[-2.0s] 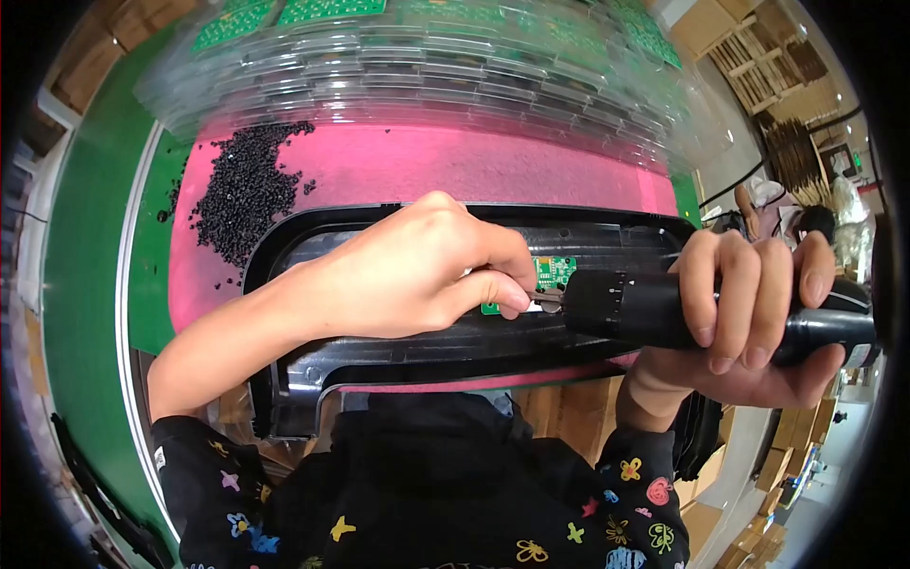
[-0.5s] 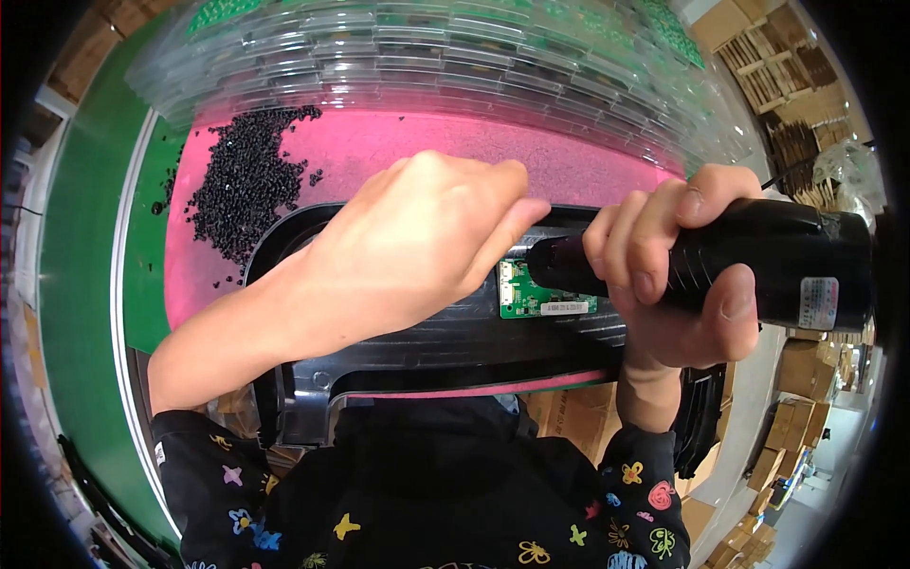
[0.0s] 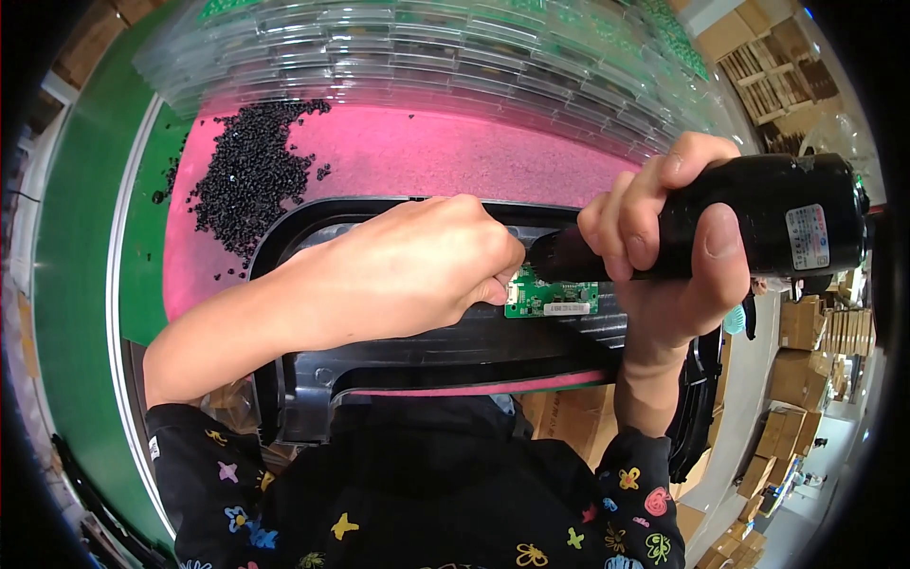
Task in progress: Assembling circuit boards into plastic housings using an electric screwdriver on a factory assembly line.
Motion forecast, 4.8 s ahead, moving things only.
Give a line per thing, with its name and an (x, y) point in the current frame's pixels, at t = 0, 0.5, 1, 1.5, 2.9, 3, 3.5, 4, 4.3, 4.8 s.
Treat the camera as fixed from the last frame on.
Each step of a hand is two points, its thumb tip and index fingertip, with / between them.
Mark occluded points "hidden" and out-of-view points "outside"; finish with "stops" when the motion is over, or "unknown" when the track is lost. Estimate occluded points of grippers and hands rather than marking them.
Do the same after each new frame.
black electric screwdriver: (697, 228) (707, 212) (719, 305) (715, 322) (682, 340) (686, 330) (701, 335) (738, 386) (749, 329) (743, 312)
left hand: (492, 293)/(480, 271) (505, 230)/(480, 239) (526, 275)/(521, 276) (518, 284)/(515, 277) (489, 263)/(515, 237) (491, 271)/(521, 243) (498, 286)/(520, 260) (546, 353)/(593, 267) (563, 356)/(543, 194) (498, 221)/(543, 203)
right hand: (729, 218)/(667, 160) (701, 196)/(639, 151) (839, 337)/(823, 271) (798, 375)/(762, 283) (633, 433)/(617, 297) (651, 421)/(618, 279) (667, 410)/(649, 292) (816, 471)/(824, 378) (792, 358)/(767, 281) (769, 340)/(742, 267)

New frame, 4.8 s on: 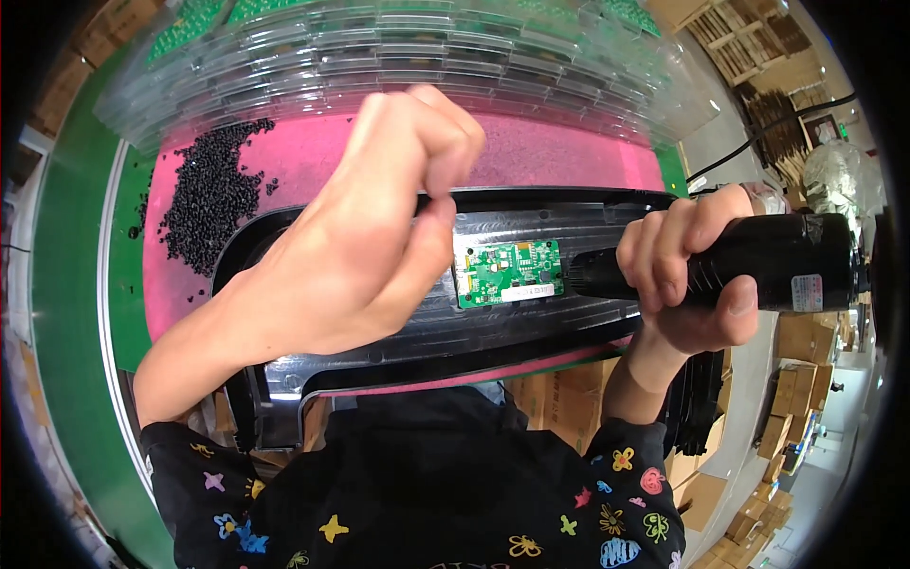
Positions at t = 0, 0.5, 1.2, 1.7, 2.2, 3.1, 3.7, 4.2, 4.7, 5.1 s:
black electric screwdriver: (711, 266) (706, 245) (595, 138) stops
black plastic housing: (462, 284) (462, 284) (462, 284) (474, 299) (264, 95) (81, 438) (98, 501) stops
green circuit board: (510, 273) (510, 273) (510, 273) (534, 275) (138, 245) (76, 436) (86, 469) stops
black plastic housing: hidden hidden hidden hidden hidden (710, 344) (599, 324) (462, 299) stops
green circuit board: hidden hidden hidden hidden hidden hidden hidden hidden (623, 23) (634, 62)
left hand: (418, 207)/(446, 179) (462, 515)/(454, 475) (213, 330)/(207, 325) (295, 422)/(311, 392) (122, 488)/(129, 439) (73, 410)/(83, 367) (303, 370)/(275, 331) (265, 342)/(235, 358) (244, 338)/(206, 360) (242, 351)/(183, 312)
right hand: (748, 295)/(705, 217) (754, 274)/(691, 206) (734, 306)/(739, 210) outside (761, 399)/(767, 407) (718, 355)/(726, 355) (623, 407)/(619, 398) (644, 64)/(636, 14) (647, 47)/outside (627, 108)/outside

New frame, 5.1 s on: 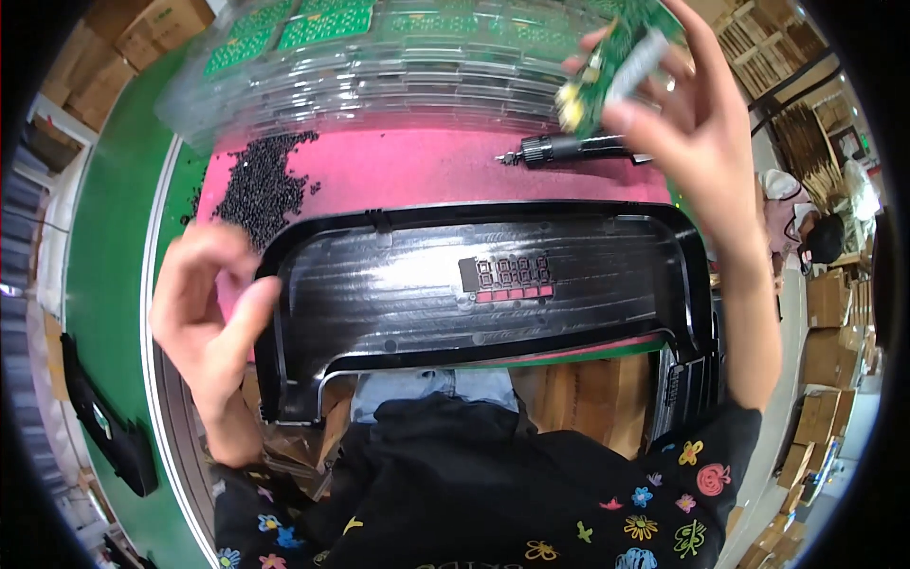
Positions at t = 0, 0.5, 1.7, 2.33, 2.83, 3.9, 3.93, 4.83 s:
black electric screwdriver: (580, 148) (580, 148) (580, 148) (609, 122) (624, 117) (611, 196) (613, 192) (636, 234)
green circuit board: (614, 64) (559, 217) (514, 275) (521, 267) (521, 255) stops
left hand: (277, 284)/(235, 243) (466, 258)/(497, 182) (446, 293)/(468, 235) (463, 285)/(469, 227) (465, 224)/(467, 202) (461, 254)/(470, 233) (460, 247)/(469, 228) (483, 253)/(494, 241)
right hand: (586, 91)/outside (597, 252)/(619, 164) (561, 298)/(563, 233) (669, 120)/(697, 100) (752, 81)/(677, 44) (775, 239)/(690, 153) (773, 236)/(689, 152) (792, 330)/(769, 238)

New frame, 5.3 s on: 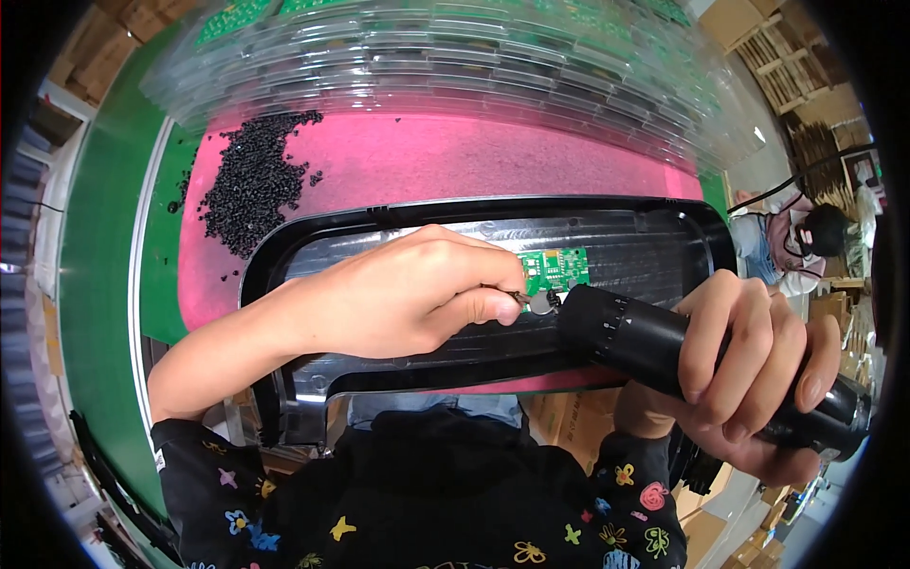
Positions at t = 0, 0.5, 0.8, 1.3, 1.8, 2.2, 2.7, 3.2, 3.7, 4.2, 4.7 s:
black electric screwdriver: (704, 363) (739, 236) (728, 222) (718, 210) (708, 325) (687, 346) (676, 311) (657, 278) (639, 176) (693, 296) (663, 329)
left hand: (502, 312)/(504, 299) (473, 299)/(475, 290) (455, 293)/(464, 291) (458, 292)/(467, 287) (501, 307)/(497, 281) (498, 302)/(500, 284) (483, 266)/(471, 254) (470, 231)/(455, 227) (431, 247)/(455, 239) (480, 286)/(469, 262) (485, 290)/(479, 265)
right hand: (792, 482)/(808, 389) (817, 244)/(734, 171) (792, 215)/(714, 161) (780, 203)/(702, 148) (827, 415)/(817, 329) (795, 453)/(797, 355) (796, 434)/(778, 299) (757, 348)/(660, 205) (592, 184)/(528, 135) (841, 382)/(791, 254) (796, 450)/(774, 288)

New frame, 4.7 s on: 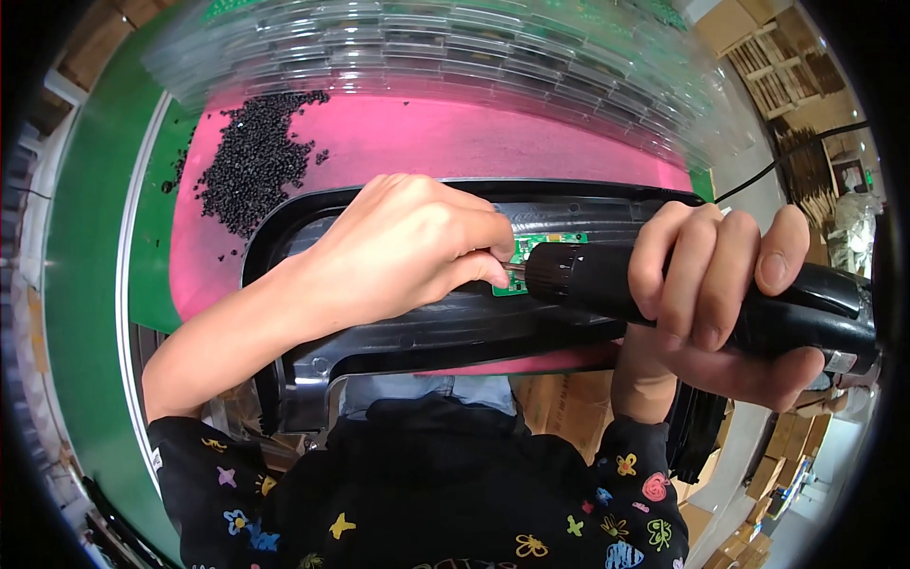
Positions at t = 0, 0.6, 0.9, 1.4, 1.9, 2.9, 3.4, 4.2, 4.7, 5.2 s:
black electric screwdriver: (690, 296) (688, 282) (682, 288) (703, 303) (732, 312) (692, 315) (699, 324) (725, 254) (683, 205) (600, 150)
black plastic housing: (469, 284) (469, 284) (469, 284) (469, 284) (469, 284) (469, 284) (469, 284) (469, 284) (469, 271) (469, 233)
green circuit board: (535, 262) (535, 262) (535, 262) (535, 262) (535, 262) (535, 262) (535, 262) (535, 262) (511, 267) (426, 250)
left hand: (496, 272)/(491, 247) (501, 224)/(482, 223) (492, 228)/(484, 211) (506, 283)/(500, 256) (513, 337)/(544, 224) (503, 296)/(499, 271) (512, 302)/(514, 277) (430, 155)/(401, 86) (247, 339)/(236, 332) (267, 413)/(229, 401)
right hand: (806, 405)/(780, 262) (723, 397)/(661, 247) (650, 409)/(601, 248) (814, 414)/(793, 284) (819, 425)/(817, 295) (803, 385)/(774, 289) (809, 386)/(795, 303) (787, 286)/(721, 223) (759, 174)/(735, 163) (811, 293)/(830, 258)

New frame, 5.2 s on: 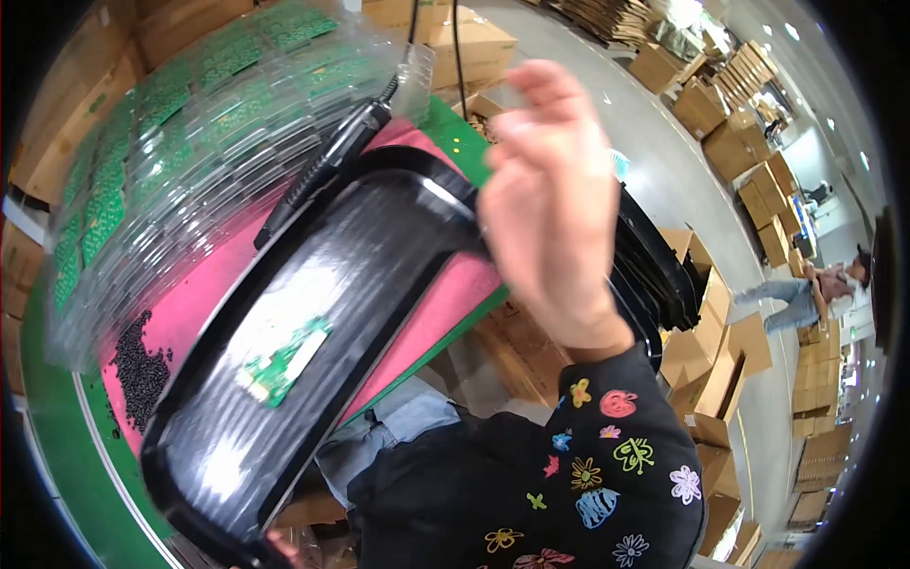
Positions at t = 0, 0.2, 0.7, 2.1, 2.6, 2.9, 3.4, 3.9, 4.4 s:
black plastic housing: (299, 327) (192, 296) hidden hidden hidden hidden hidden hidden hidden
green circuit board: (284, 361) (146, 434) hidden hidden hidden hidden hidden hidden hidden
black plastic housing: hidden hidden (614, 214) (339, 313) (337, 330) (319, 348) (318, 357) stops
green circuit board: hidden hidden (104, 233) (104, 233) (99, 234) (85, 228) (273, 258) (333, 323) (336, 323)
left hand: (264, 540)/(238, 546) outside unknown
right hand: (493, 122)/(513, 64) (601, 113)/(623, 94) (623, 232)/(631, 223) (154, 235)/(136, 218) (118, 231)/(84, 193) (88, 268)/(73, 140) (320, 254)/(310, 154) (386, 317)/(358, 270) (391, 317)/(358, 272)

